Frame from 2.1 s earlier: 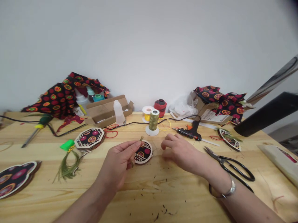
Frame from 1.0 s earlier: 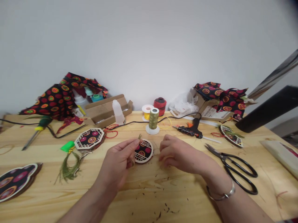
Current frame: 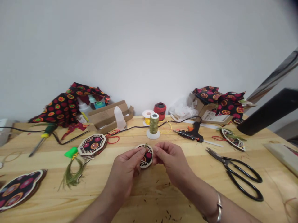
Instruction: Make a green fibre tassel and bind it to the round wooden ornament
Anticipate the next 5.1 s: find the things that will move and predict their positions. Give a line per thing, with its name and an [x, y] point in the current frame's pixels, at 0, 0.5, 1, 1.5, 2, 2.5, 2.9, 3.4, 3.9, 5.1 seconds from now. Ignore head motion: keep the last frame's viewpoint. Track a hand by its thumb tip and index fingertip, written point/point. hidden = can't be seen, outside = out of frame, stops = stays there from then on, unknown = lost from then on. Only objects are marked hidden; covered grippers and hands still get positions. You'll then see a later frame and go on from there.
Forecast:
green fibre bundle: [146, 147] [149, 149] [149, 150] [150, 150] [150, 152] [150, 153] [150, 153] [149, 154] [148, 156] [150, 158]
left hand: [147, 148]/[149, 150] [148, 150]/[150, 155] [150, 151]/[150, 158] [150, 151]/[151, 156] [149, 152]/[151, 158] [149, 153]/[152, 158] [151, 154]/[153, 159] [152, 156]/[152, 163] [152, 155]/[154, 158] [149, 152]/[156, 156]
right hand: [152, 147]/[154, 153] [150, 149]/[152, 155] [149, 151]/[151, 156] [150, 152]/[155, 149] [151, 154]/[158, 148] [149, 157]/[157, 151] [148, 157]/[157, 150] [147, 159]/[156, 153] [149, 157]/[146, 153] [154, 152]/[157, 157]

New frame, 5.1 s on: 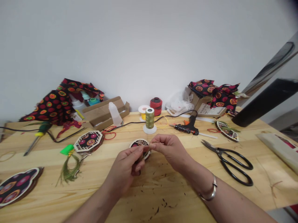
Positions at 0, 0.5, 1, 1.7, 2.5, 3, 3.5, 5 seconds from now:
green fibre bundle: [145, 151] [148, 153] [148, 148] [147, 150] [142, 144] [138, 142] [134, 140] [140, 147]
left hand: [144, 146]/[151, 149] [142, 146]/[145, 141] [125, 139]/[124, 129] [147, 152]/[152, 149] [143, 149]/[145, 148] [139, 145]/[142, 142] [127, 136]/[131, 131] [144, 149]/[149, 147]
right hand: [148, 145]/[152, 149] [153, 140]/[155, 144] [156, 140]/[157, 142] [149, 146]/[149, 147] [146, 150]/[136, 140] [146, 150]/[142, 156] [152, 139]/[150, 146] [148, 144]/[148, 149]

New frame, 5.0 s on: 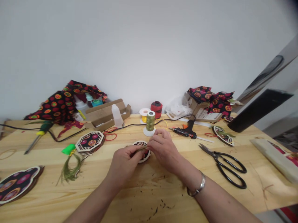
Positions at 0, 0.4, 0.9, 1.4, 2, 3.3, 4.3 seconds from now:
green fibre bundle: [142, 148] [139, 143] [133, 140] [136, 142] [136, 141] [135, 141] [138, 144]
black scissors: [221, 160] [221, 160] [221, 160] [221, 160] [221, 160] [221, 160] [214, 169]
left hand: [145, 151]/[150, 148] [140, 147]/[144, 147] [136, 142]/[139, 144] [140, 143]/[142, 144] [140, 144]/[142, 145] [139, 143]/[140, 144] [142, 146]/[143, 146]
right hand: [149, 145]/[148, 150] [148, 134]/[146, 135] [161, 97]/[160, 99] [182, 119]/[181, 123] [155, 130]/[151, 125] [215, 194]/[198, 186] [211, 181]/[206, 171]

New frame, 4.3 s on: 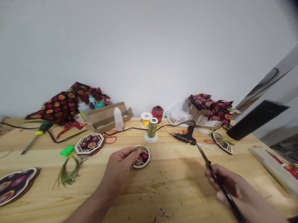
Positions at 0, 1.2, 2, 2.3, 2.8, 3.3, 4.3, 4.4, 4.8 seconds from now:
green fibre bundle: [140, 149] [143, 150] [146, 153] [146, 154] [146, 155] [135, 148] [153, 156] stops
black scissors: [216, 178] [229, 171] stops
left hand: [144, 150]/[145, 151] [146, 152]/[147, 156] [147, 156]/[149, 159] [149, 156]/[151, 159] [147, 153]/[150, 158] [133, 144]/[139, 144] [153, 158]/[156, 156] [152, 159]/[155, 156] [153, 158]/[155, 158]
right hand: [213, 190]/[207, 179] [149, 141]/[147, 136] [147, 156]/[144, 152] [147, 156]/[146, 153] [149, 151]/[150, 154] [157, 143]/[158, 145] stops

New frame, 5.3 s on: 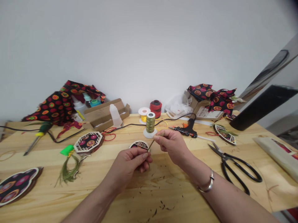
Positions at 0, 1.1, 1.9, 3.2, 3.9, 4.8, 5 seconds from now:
green fibre bundle: [149, 151] [143, 154] [140, 162] [138, 162] [140, 165] [138, 164] [140, 159]
left hand: [150, 154]/[151, 157] [142, 152]/[144, 153] [138, 145]/[143, 145] [137, 145]/[139, 149] [148, 152]/[147, 160] [147, 151]/[147, 159] [145, 148]/[144, 157]
right hand: [154, 137]/[156, 139] [144, 153]/[141, 156] [141, 155]/[140, 158] [140, 160]/[140, 167] [148, 150]/[147, 151] [146, 151]/[146, 154] [145, 154]/[144, 154]

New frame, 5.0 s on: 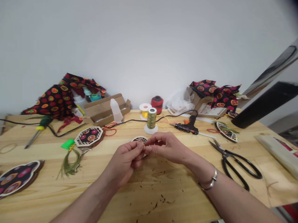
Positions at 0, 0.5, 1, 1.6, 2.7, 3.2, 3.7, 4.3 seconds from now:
left hand: [146, 143]/[145, 152] [145, 143]/[145, 151] [138, 139]/[148, 149] [137, 138]/[147, 152] [146, 145]/[146, 152] [148, 146]/[147, 155] [146, 150]/[149, 156] [144, 150]/[147, 155]
right hand: [146, 149]/[145, 149] [145, 150]/[144, 150] [148, 151]/[144, 146] [147, 154]/[139, 149] [147, 152]/[145, 152] [146, 154]/[144, 153] [147, 157]/[143, 154] [145, 159]/[141, 157]

